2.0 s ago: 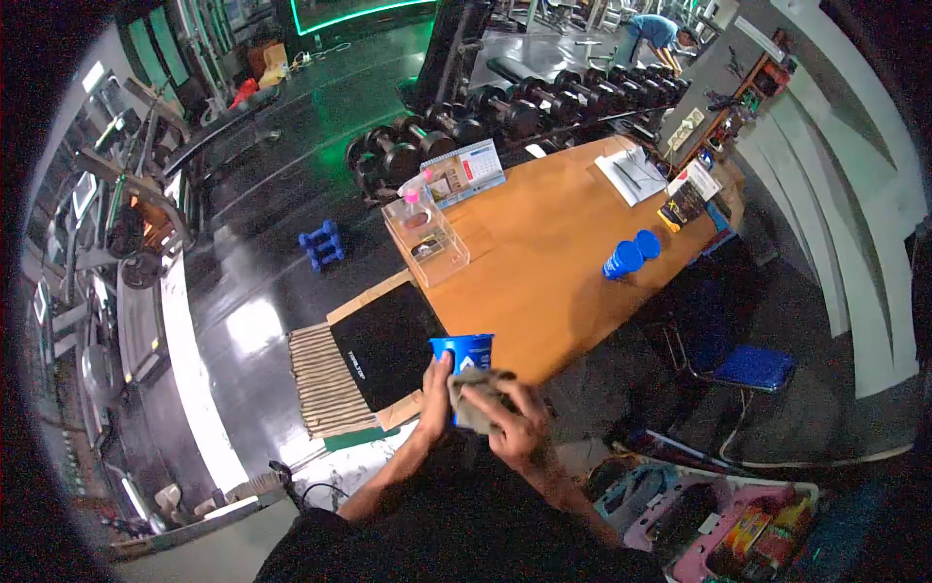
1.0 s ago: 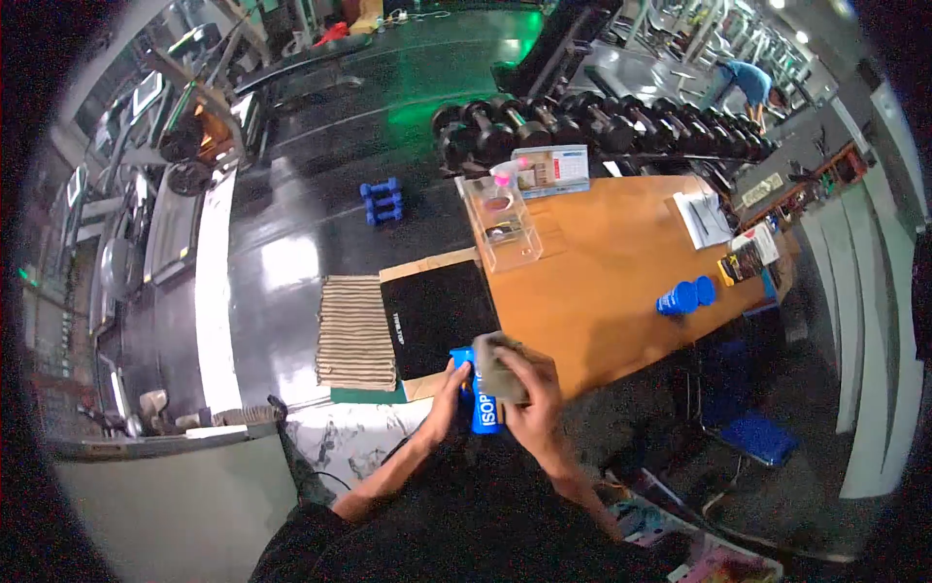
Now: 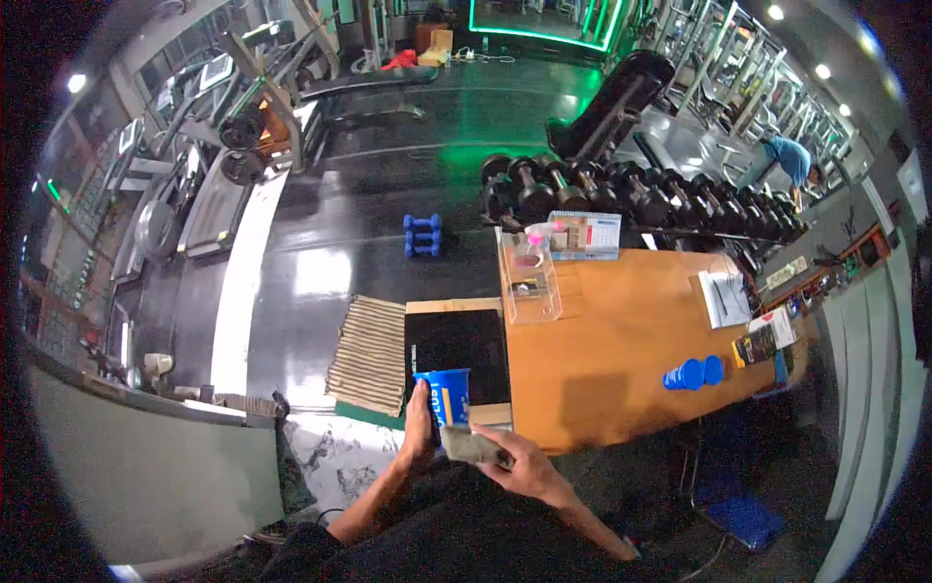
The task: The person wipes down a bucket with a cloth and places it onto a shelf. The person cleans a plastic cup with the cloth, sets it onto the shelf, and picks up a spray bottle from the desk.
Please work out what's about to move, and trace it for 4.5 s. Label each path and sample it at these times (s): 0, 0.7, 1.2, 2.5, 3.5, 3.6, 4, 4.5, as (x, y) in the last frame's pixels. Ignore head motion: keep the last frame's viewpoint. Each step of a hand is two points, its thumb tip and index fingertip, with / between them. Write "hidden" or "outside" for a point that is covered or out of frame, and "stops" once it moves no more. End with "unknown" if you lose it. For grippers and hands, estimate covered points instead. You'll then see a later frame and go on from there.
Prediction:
blue lidded plastic cup: (447, 402) (474, 402) (485, 396) (486, 395) (489, 402) (481, 378) (492, 402) (462, 377)
olive-gray cloth: (472, 446) (516, 397) (528, 392) (510, 396) (514, 379) (494, 401) (518, 375) (526, 387)
left hand: (417, 383)/(442, 389) (457, 377)/(465, 380) (463, 366)/(492, 371) (465, 367)/(505, 371) (469, 371)/(498, 381) (454, 365)/(496, 373) (476, 377)/(490, 373) (424, 362)/(470, 356)
right hand: (481, 466)/(475, 427) (523, 417)/(524, 388) (534, 411)/(534, 381) (522, 412)/(514, 391) (524, 402)/(521, 377) (512, 420)/(500, 397) (526, 399)/(526, 374) (527, 411)/(523, 386)

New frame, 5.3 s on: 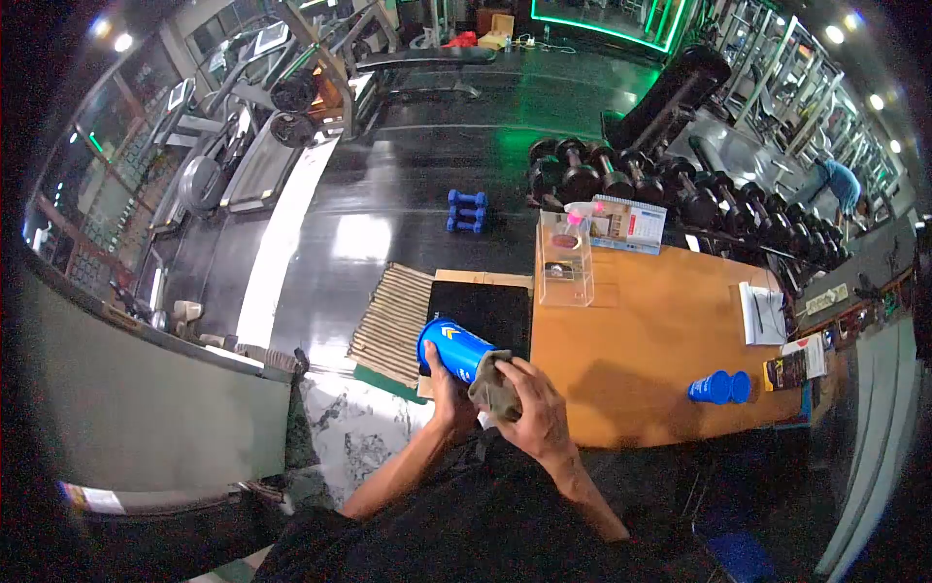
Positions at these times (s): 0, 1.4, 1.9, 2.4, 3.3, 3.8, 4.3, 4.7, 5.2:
blue lidded plastic cup: (457, 351) (448, 348) (453, 346) (463, 344) (456, 347) (451, 332) (493, 351) (486, 362) (475, 351)
olive-gray cloth: (494, 386) (487, 399) (493, 382) (494, 373) (501, 366) (529, 363) (542, 315) (502, 328) (502, 353)
left hand: (422, 343)/(470, 342) (410, 338)/(451, 337) (414, 334)/(459, 335) (432, 330)/(484, 343) (420, 332)/(464, 336) (420, 323)/(425, 311) (499, 358)/(474, 317) (506, 386)/(492, 325) (495, 388)/(484, 326)
right hand: (504, 402)/(500, 362) (499, 410)/(487, 378) (504, 399)/(490, 360) (501, 391)/(481, 359) (507, 385)/(500, 344) (524, 371)/(531, 350) (545, 322)/(551, 305) (515, 362)/(494, 324) (511, 375)/(490, 344)

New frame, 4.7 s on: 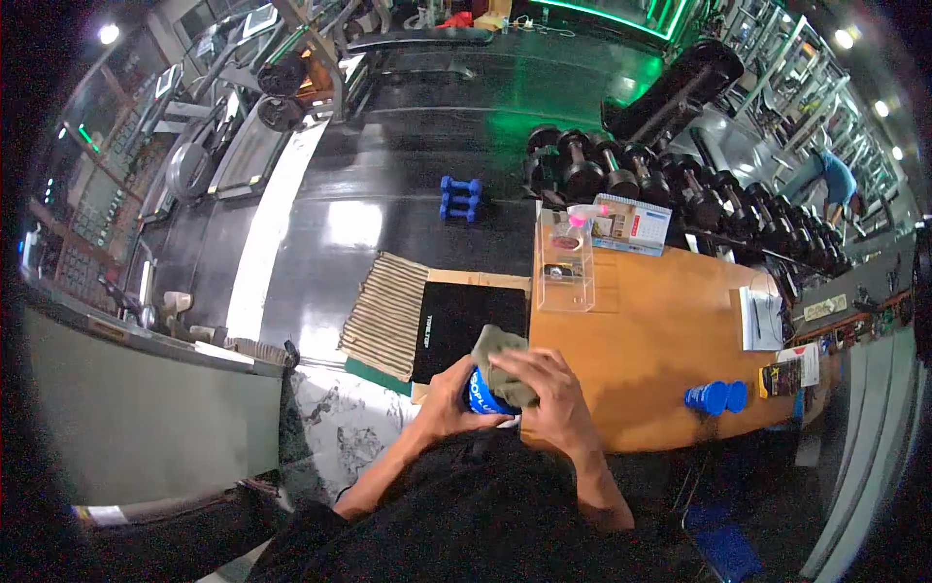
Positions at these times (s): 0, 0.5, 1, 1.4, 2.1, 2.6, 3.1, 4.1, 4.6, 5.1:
blue lidded plastic cup: (485, 394) (473, 381) (467, 377) (475, 382) (491, 404) (465, 414) (419, 442) outside (436, 550) (433, 556)
olive-gray cloth: (504, 364) (503, 390) (496, 396) (542, 384) (551, 412) (535, 423) (477, 492) outside (414, 545) (427, 545)
left hand: (506, 419)/(492, 354) (494, 421)/(483, 355) (480, 413)/(468, 348) (438, 348)/(492, 363) (450, 357)/(515, 369) (426, 372)/(491, 384) (391, 397)/(449, 420) outside (423, 547)/(448, 542) (418, 510)/(430, 507)
right hand: (516, 399)/(495, 363) (512, 412)/(490, 384) (509, 415)/(483, 386) (539, 387)/(542, 360) (547, 412)/(558, 386) (503, 443)/(519, 417) (475, 500)/(489, 481) outside (423, 556)/(423, 550) (432, 558)/(438, 553)

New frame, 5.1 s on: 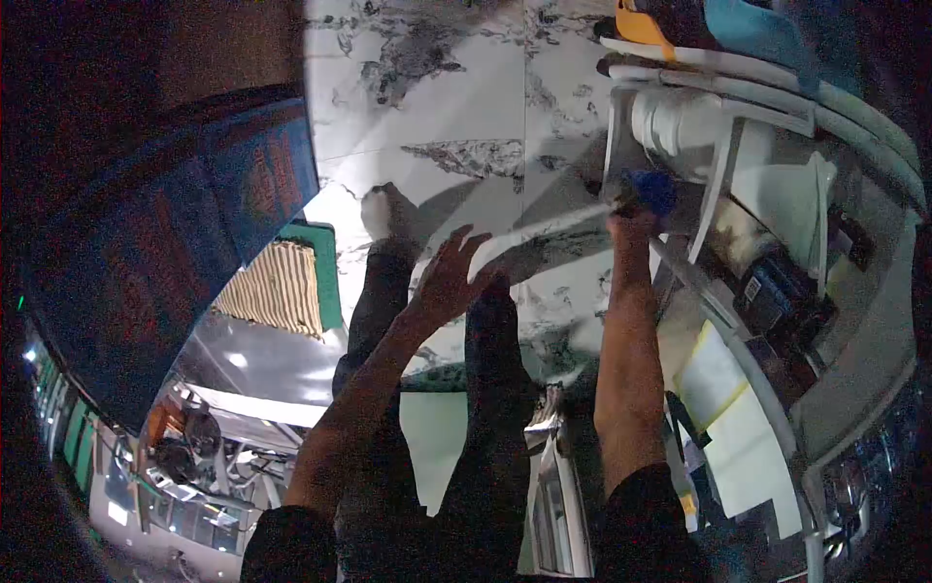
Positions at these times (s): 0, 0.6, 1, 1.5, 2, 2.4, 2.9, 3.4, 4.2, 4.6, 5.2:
blue lidded plastic cup: (648, 194) (684, 195) hidden hidden hidden hidden hidden hidden hidden hidden hidden
olive-gray cloth: (623, 200) (652, 189) (644, 184) (633, 177) (549, 302) hidden hidden hidden hidden hidden hidden
left hand: (490, 271)/(485, 236) (497, 253)/(493, 222) (488, 261)/(486, 232) (485, 268)/(485, 236) (309, 361)/(326, 321) unknown
right hand: (654, 196)/(642, 181) (666, 167)/(654, 152) (650, 168)/(650, 152) (668, 173)/(662, 162) (596, 305)/(562, 269) unknown

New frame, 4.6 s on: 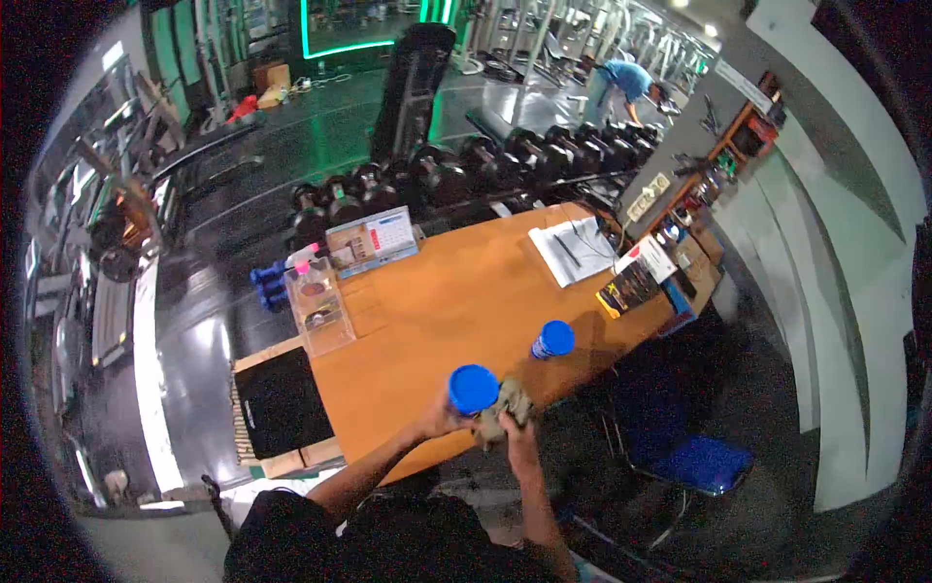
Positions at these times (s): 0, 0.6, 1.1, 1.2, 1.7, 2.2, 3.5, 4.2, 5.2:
olive-gray cloth: (502, 411) (307, 553) (263, 551) (259, 548) (219, 496) (213, 475) (225, 478) (276, 448) (228, 441)
blue lidded plastic cup: (472, 392) (309, 548) (266, 534) (255, 526) (221, 481) (215, 455) (209, 434) (238, 440) (218, 433)
left hand: (476, 423)/(468, 379) (343, 557)/(307, 510) (293, 560)/(254, 509) (278, 551)/(242, 502) (242, 508)/(214, 459) (233, 482)/(204, 434) (186, 427)/(206, 420) (202, 430)/(237, 422) (194, 436)/(226, 415)
right hand: (500, 414)/(507, 400) (346, 570)/(302, 557) (296, 569)/(247, 549) (285, 566)/(246, 548) (244, 512)/(210, 493) (234, 488)/(202, 469) (242, 480)/(215, 460) (274, 448)/(277, 416) (258, 475)/(218, 450)

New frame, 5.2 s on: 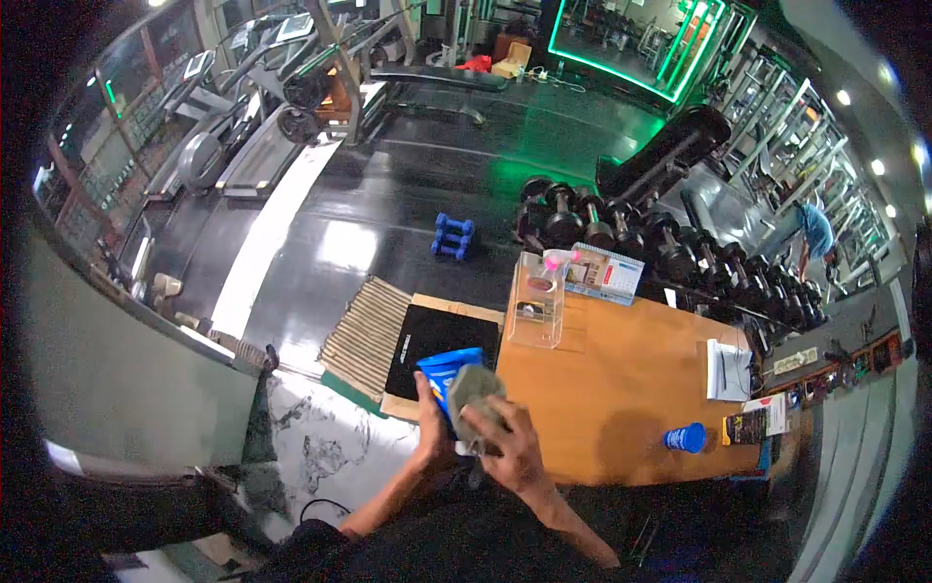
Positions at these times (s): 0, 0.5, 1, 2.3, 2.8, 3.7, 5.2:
olive-gray cloth: (476, 402) (481, 394) (486, 367) (450, 406) (457, 380) (491, 385) (514, 514)
blue lidded plastic cup: (449, 382) (461, 370) (458, 384) (443, 359) (436, 348) (433, 360) (477, 483)
left hand: (415, 371)/(467, 369) (443, 356)/(474, 368) (437, 345)/(477, 354) (434, 347)/(457, 363) (412, 336)/(470, 358) (410, 343)/(443, 350) (466, 514)/(483, 457)
right hand: (481, 445)/(469, 409) (469, 425)/(469, 395) (475, 393)/(480, 366) (451, 425)/(452, 396) (450, 411)/(443, 384) (488, 408)/(488, 380) (526, 518)/(528, 508)

